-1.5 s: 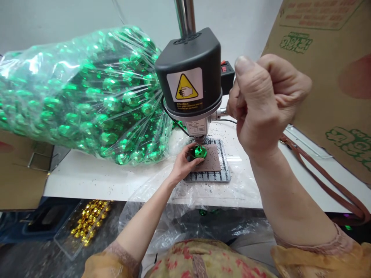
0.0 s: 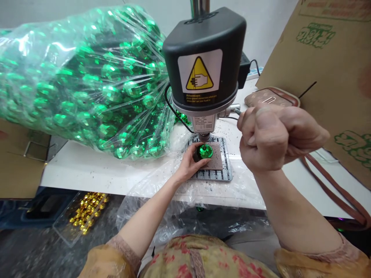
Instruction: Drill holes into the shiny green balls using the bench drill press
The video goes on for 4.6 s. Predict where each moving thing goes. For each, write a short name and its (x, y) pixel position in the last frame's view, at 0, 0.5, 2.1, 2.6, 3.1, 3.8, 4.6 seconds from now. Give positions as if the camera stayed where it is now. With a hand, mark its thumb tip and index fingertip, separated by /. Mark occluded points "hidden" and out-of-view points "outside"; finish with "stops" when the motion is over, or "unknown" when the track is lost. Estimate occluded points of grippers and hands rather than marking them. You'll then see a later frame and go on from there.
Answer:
drill press feed lever: (237, 111) (237, 114) (240, 103) (238, 90) (239, 93) (240, 105) (242, 106)
shiny green ball: (205, 152) (205, 152) (205, 220) hidden hidden hidden hidden
shiny green ball: hidden hidden hidden hidden (178, 129) (192, 150) (204, 152)
left hand: (211, 158)/(204, 144) (211, 158)/(204, 145) (201, 239)/(213, 240) unknown
right hand: (272, 111)/(270, 145) (246, 129)/(267, 154) (256, 50)/(267, 92) (261, 44)/(266, 95) (261, 43)/(267, 96) (265, 39)/(271, 93) (262, 32)/(280, 94)

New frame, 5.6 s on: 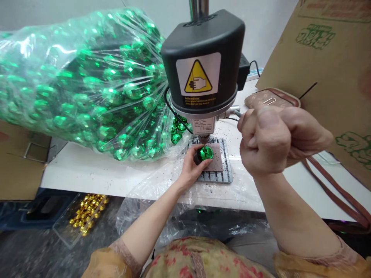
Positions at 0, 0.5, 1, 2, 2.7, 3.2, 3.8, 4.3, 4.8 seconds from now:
shiny green ball: (206, 154) (206, 154) (206, 154) (201, 222) hidden hidden hidden hidden hidden
shiny green ball: (176, 137) (176, 137) (176, 137) (176, 137) (173, 139) (196, 150) (206, 154) stops
left hand: (211, 158)/(204, 146) (212, 158)/(204, 147) (212, 158)/(204, 146) (201, 231)/(210, 231) (180, 136)/(170, 132) (195, 148)/(190, 143) (209, 158)/(202, 145) (211, 161)/(204, 146) (211, 161)/(203, 147)
right hand: (277, 108)/(271, 151) (255, 124)/(262, 152) (241, 140)/(261, 159) (265, 53)/(274, 105) (265, 60)/(271, 112) (258, 52)/(271, 112) unknown

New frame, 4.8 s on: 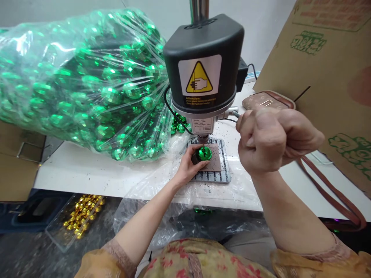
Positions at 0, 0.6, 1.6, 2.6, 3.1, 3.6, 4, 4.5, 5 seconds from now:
drill press feed lever: (234, 113) (236, 116) (238, 110) (236, 106) (239, 109) (243, 109) (242, 110) (244, 111) (245, 110)
shiny green ball: (205, 154) (204, 154) (197, 168) hidden hidden hidden hidden hidden hidden
shiny green ball: hidden hidden hidden hidden (177, 142) (188, 152) (188, 151) (197, 148) (202, 150)
left hand: (209, 161)/(202, 147) (209, 161)/(202, 147) (204, 177)/(200, 162) unknown
right hand: (268, 114)/(268, 148) (244, 132)/(264, 155) (256, 27)/(264, 92) (257, 47)/(265, 96) (258, 41)/(266, 95) (267, 17)/(265, 94) (272, 17)/(267, 92) (269, 27)/(275, 95) unknown

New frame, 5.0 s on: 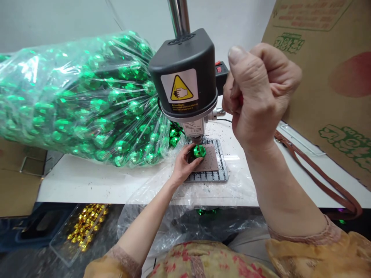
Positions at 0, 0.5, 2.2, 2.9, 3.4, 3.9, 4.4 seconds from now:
shiny green ball: (199, 151) (200, 154) (202, 155) (202, 154) (202, 155) (200, 155) (203, 232)
left hand: (203, 158)/(196, 145) (206, 160)/(198, 147) (209, 159)/(198, 149) (209, 159)/(198, 149) (209, 159)/(199, 149) (207, 158)/(196, 149) (205, 242)/(212, 237)
right hand: (233, 40)/(246, 95) (226, 58)/(246, 101) (230, 104)/(250, 137) (230, 125)/(246, 149) (227, 134)/(248, 155) (224, 58)/(243, 102) (225, 52)/(243, 106)

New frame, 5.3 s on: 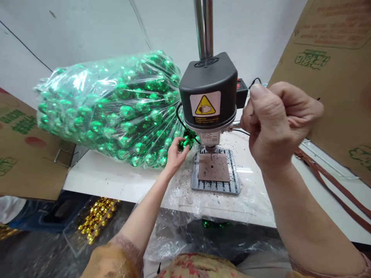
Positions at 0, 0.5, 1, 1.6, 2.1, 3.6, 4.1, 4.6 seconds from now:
shiny green ball: (184, 144) (199, 160) (208, 159) (213, 162) (213, 162) (213, 162) (207, 202) hidden
left hand: (188, 146)/(187, 140) (200, 160)/(197, 152) (213, 163)/(206, 151) (218, 168)/(211, 155) (219, 169)/(211, 156) (219, 170)/(210, 156) (211, 217)/(215, 207) (197, 192)/(206, 189)
right hand: (252, 86)/(260, 125) (251, 87)/(264, 124) (252, 82)/(263, 124) (251, 86)/(264, 124) (252, 110)/(266, 144) (245, 137)/(259, 161) (247, 83)/(268, 118) (250, 92)/(264, 125)

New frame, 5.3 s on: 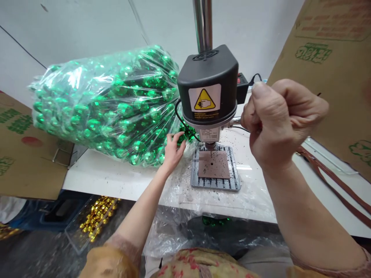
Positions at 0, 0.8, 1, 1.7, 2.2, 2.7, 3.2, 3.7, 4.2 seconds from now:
shiny green ball: (181, 139) (199, 159) (203, 158) (212, 160) stops
left hand: (188, 141)/(186, 134) (199, 156)/(196, 150) (206, 158)/(201, 150) (217, 165)/(210, 153) stops
right hand: (254, 85)/(264, 124) (257, 85)/(266, 125) (255, 83)/(269, 125) (252, 84)/(274, 124) (252, 98)/(274, 135) (260, 122)/(268, 155) (251, 133)/(265, 158) (243, 143)/(268, 163) (250, 88)/(265, 121)

